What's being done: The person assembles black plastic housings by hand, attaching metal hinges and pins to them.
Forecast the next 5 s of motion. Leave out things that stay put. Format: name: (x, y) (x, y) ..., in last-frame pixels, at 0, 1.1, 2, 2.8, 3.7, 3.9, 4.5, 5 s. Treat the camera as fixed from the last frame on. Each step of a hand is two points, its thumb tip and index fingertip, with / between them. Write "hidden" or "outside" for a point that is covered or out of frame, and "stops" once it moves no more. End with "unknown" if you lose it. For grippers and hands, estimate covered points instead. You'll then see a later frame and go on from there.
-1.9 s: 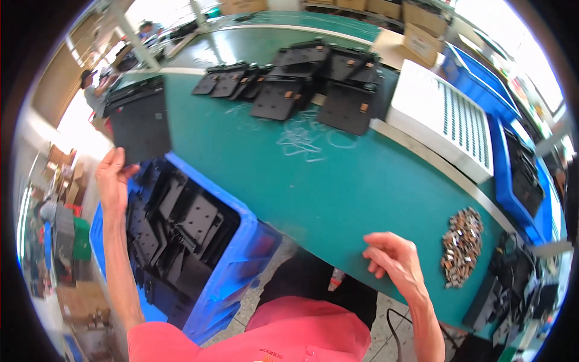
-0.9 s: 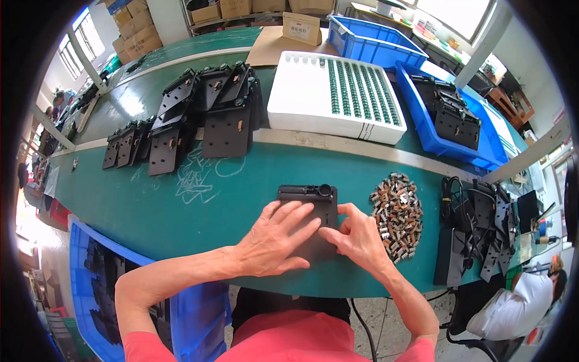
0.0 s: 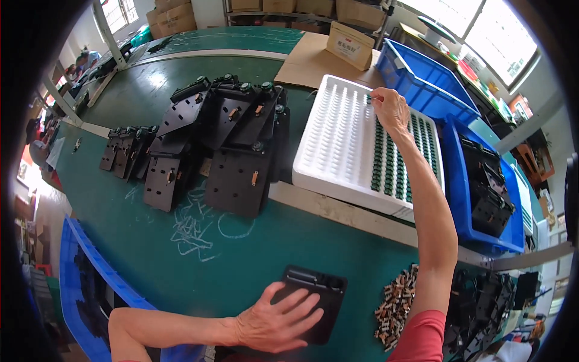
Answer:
small round green insert: hidden hidden (386, 88) (345, 279) stops
right hand: (374, 100)/(372, 93) (373, 98)/(371, 95) (384, 89)/(388, 87) (347, 278)/(350, 275) (347, 280)/(350, 279) (346, 278)/(350, 277) (349, 278)/(348, 275) (352, 278)/(350, 275)

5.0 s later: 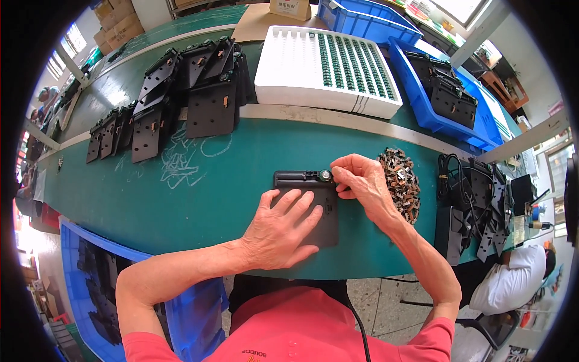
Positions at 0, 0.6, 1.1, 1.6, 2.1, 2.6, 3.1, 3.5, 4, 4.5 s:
black plastic housing plate: (306, 208) (306, 208) (306, 208) (306, 208) (305, 207) (297, 183) (296, 184) (299, 190) (299, 193) (300, 195)
small round green insert: (325, 176) (324, 175) (325, 175) (323, 175) (325, 175) (309, 149) (309, 148) (312, 154) (312, 158) (315, 159)
small copper and metal clip: hidden hidden hidden hidden hidden hidden (366, 194) (329, 191) (326, 192) (337, 197)
right hand: (332, 169)/(331, 171) (332, 177)/(330, 174) (333, 173)/(328, 168) (331, 176)/(330, 172) (348, 174)/(347, 170) (379, 185)/(374, 178) (371, 193)/(372, 191) (334, 193)/(330, 187) (333, 194)/(326, 186) (341, 195)/(337, 195)

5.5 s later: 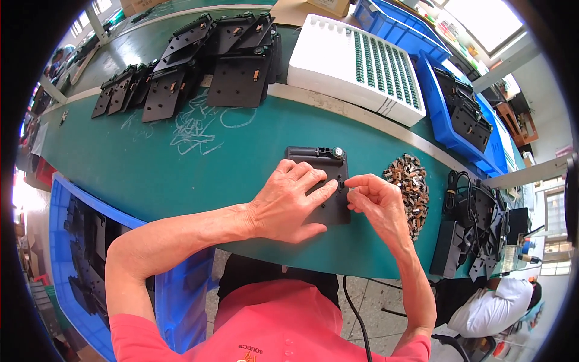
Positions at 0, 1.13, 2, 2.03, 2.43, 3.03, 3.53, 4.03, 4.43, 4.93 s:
black plastic housing plate: (317, 185) (316, 185) (317, 185) (317, 185) (316, 186) (317, 185) (317, 181) (318, 175) (320, 169) (354, 175)
small round green insert: (338, 152) (338, 152) (339, 153) (338, 153) (339, 154) (338, 150) (338, 146) (340, 139) (338, 128) (367, 134)
small copper and metal clip: (347, 188) (342, 189) (343, 189) (343, 189) (342, 188) (341, 186) (343, 183) (344, 174) (345, 166) (376, 166)
left hand: (317, 227)/(333, 183) (317, 224)/(342, 174) (316, 224)/(345, 174) (316, 224)/(345, 174) (316, 223)/(347, 174) (316, 221)/(344, 173) (317, 218)/(343, 171) (317, 214)/(344, 168) (320, 207)/(343, 157) (321, 213)/(324, 153)
right hand: (350, 196)/(347, 185) (347, 191)/(347, 186) (348, 194)/(346, 183) (347, 194)/(346, 183) (350, 195)/(346, 182) (349, 195)/(347, 183) (346, 186)/(352, 170) (347, 177)/(346, 176) (354, 198)/(344, 195) (391, 197)/(378, 195)

